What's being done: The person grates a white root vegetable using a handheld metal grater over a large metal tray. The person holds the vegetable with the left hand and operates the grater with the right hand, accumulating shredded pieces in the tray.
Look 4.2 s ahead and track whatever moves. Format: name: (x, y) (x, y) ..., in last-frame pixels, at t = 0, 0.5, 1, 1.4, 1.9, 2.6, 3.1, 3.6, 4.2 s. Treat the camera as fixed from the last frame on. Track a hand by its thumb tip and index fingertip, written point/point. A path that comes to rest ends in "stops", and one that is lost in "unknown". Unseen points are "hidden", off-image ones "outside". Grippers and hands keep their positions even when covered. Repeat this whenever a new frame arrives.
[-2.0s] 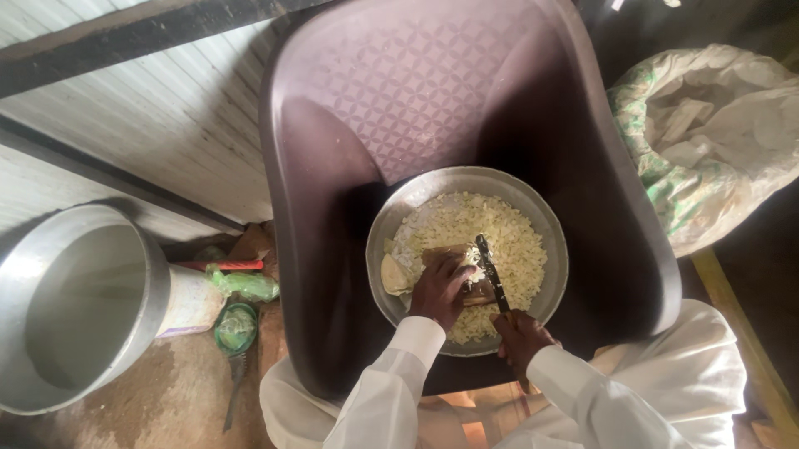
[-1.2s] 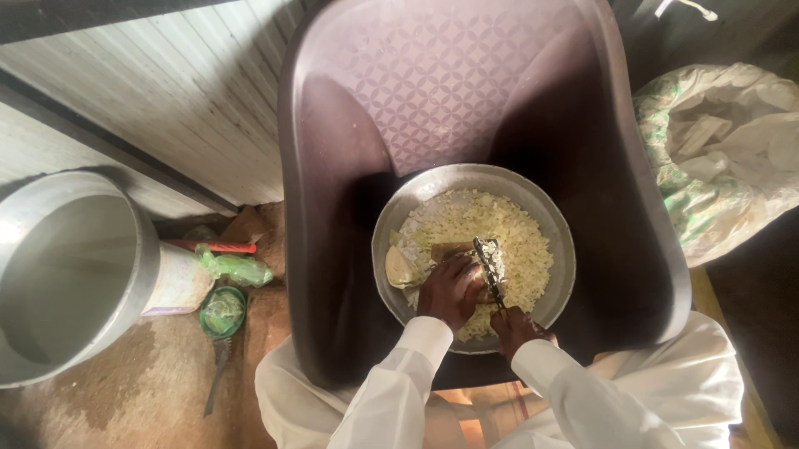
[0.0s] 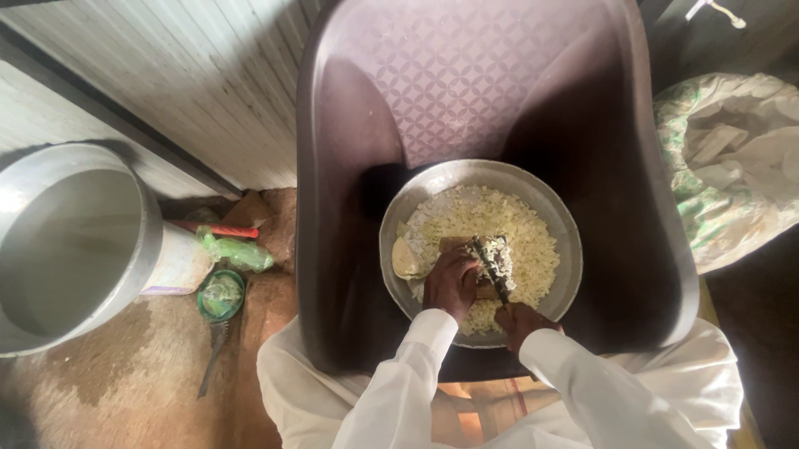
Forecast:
black-bladed knife: (493, 276) (511, 290) (488, 280) (505, 298) (487, 288) (484, 282) (505, 295) (487, 283) (483, 285)
small sliced cabbage piece: (478, 261) (476, 263) (470, 261) (471, 263) (468, 263) (466, 264) stops
right hand: (498, 317)/(506, 319) (517, 330)/(521, 336) (493, 320)/(509, 320) (512, 339)/(520, 349) (492, 327)/(509, 322) (492, 321)/(500, 330) (514, 343)/(523, 347) (492, 327)/(501, 339) (496, 329)/(501, 334)

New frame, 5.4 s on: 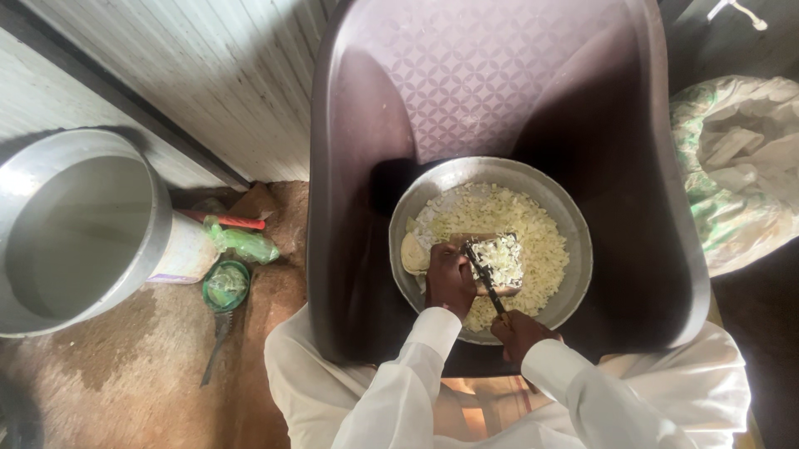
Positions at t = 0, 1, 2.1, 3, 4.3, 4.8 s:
black-bladed knife: (488, 284) (503, 295) (504, 299) (526, 262) (496, 294) (528, 254)
left hand: (463, 260)/(465, 261) (466, 275)/(470, 256) (465, 266)/(465, 263) (448, 267)/(452, 253) (421, 265)/(425, 236) (421, 256)/(424, 226)
right hand: (494, 324)/(500, 330) (515, 335)/(529, 333) (516, 343)/(529, 339) (527, 291)/(534, 303) (503, 325)/(503, 338) (533, 278)/(542, 301)

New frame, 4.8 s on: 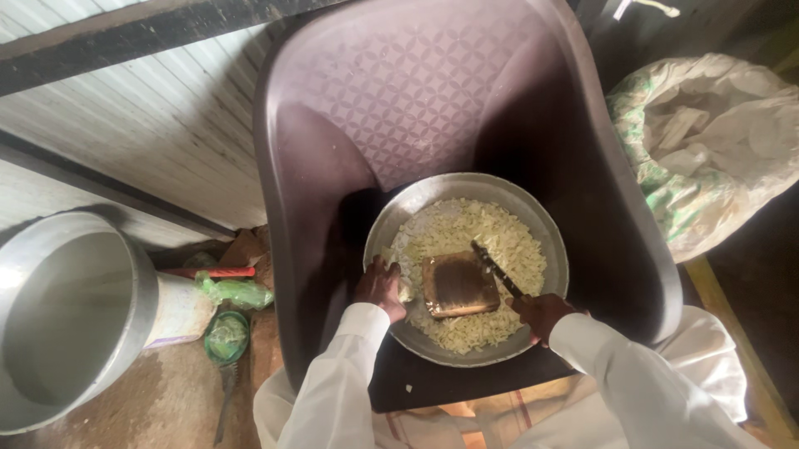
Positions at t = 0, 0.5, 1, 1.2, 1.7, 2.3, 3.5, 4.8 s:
black-bladed knife: (503, 277) (495, 275) (514, 292) (527, 300) (531, 308) (506, 300) (475, 287) (477, 286)
pale cabbage wedge: (398, 282) (395, 284) (447, 288) (453, 291) (466, 296) (462, 286) (457, 285) (455, 284)
left hand: (397, 296)/(396, 266) (398, 300)/(387, 272) (435, 300)/(438, 268) (448, 297)/(457, 275) (459, 301)/(469, 254) (467, 308)/(451, 264) (450, 305)/(449, 276) (450, 303)/(449, 275)
right hand: (511, 302)/(526, 322) (496, 297)/(506, 318) (524, 325)/(530, 354) (536, 335)/(541, 365) (540, 345)/(545, 377) (518, 350)/(514, 354) (480, 334)/(489, 340) (484, 333)/(493, 340)

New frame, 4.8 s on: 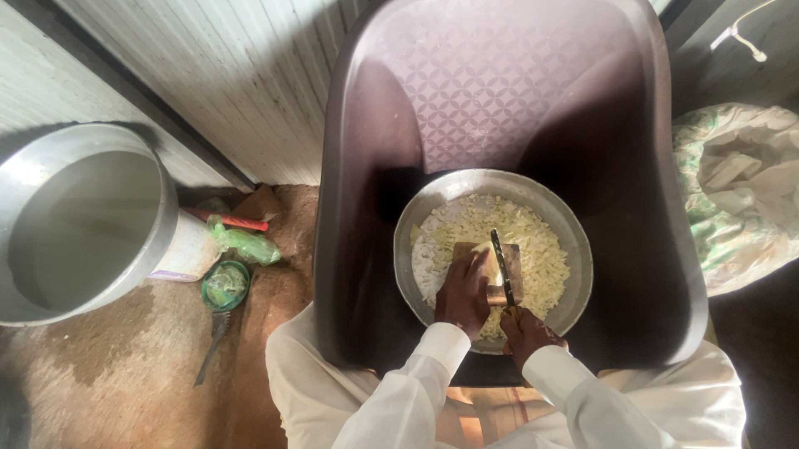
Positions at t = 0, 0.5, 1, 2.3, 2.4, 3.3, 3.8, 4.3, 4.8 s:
black-bladed knife: (504, 272) (502, 265) (500, 293) (499, 271) (496, 264) (509, 294) (501, 280) (497, 276) (500, 296)
right hand: (505, 317)/(509, 326) (503, 308)/(506, 314) (498, 328)/(507, 336) (499, 313)/(502, 319) (500, 306)/(501, 313) (515, 345)/(519, 352) (503, 325)/(504, 335) (501, 319)/(503, 330) (494, 330)/(499, 337)

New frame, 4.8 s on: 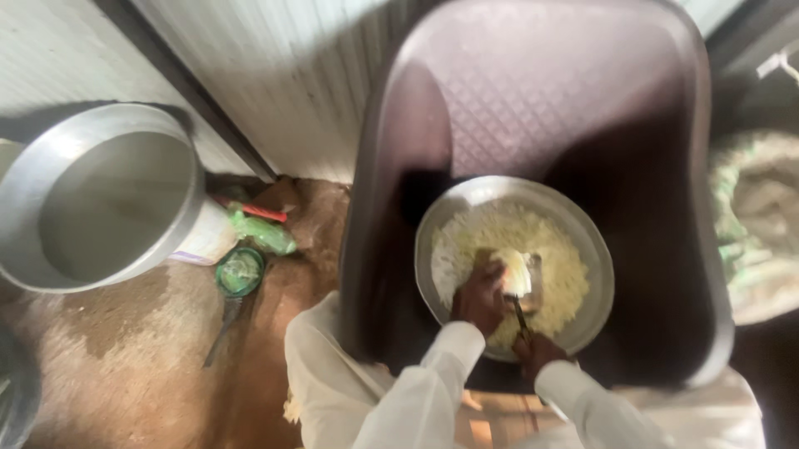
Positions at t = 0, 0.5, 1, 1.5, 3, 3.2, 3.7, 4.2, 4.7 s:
black-bladed knife: (518, 309) (530, 326) (517, 294) (515, 314) (519, 312) (519, 316) (534, 353) (538, 322) (514, 296)
left hand: (495, 289)/(501, 273) (497, 287)/(502, 272) (497, 286)/(499, 272) (494, 286)/(498, 273) (494, 290)/(507, 259) (498, 303)/(520, 276) (498, 306)/(519, 278) (497, 290)/(508, 265) (496, 289)/(495, 272)
right hand: (510, 343)/(514, 351) (535, 375)/(535, 384) (518, 337)/(524, 347) (510, 346)/(518, 351) (518, 350)/(522, 358) (516, 349)/(521, 358) (543, 403)/(545, 401) (544, 375)/(544, 387) (519, 343)/(521, 353)

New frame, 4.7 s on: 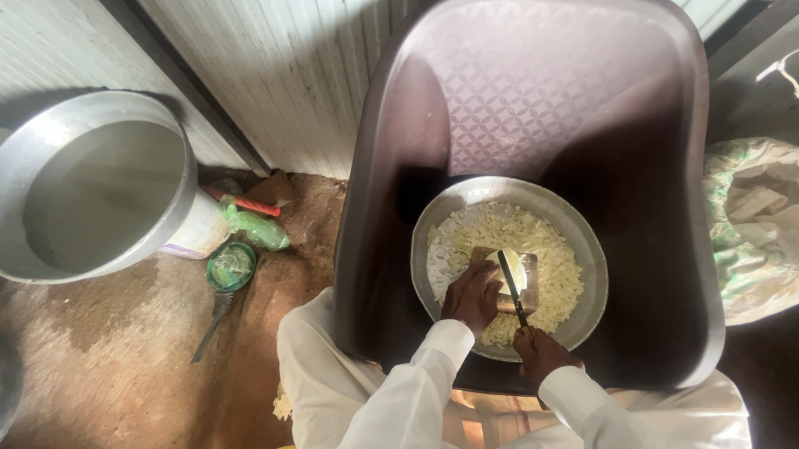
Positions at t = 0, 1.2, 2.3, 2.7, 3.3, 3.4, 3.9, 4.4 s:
black-bladed knife: (513, 292) (521, 322) (509, 293) (505, 288) (520, 313) (518, 302) (508, 292) (504, 287)
right hand: (518, 338)/(519, 348) (527, 366)/(529, 372) (510, 335)/(517, 346) (507, 337)/(518, 339) (528, 361)/(529, 368) (524, 354)/(526, 362) (511, 338)/(513, 348) (504, 335)/(515, 341)

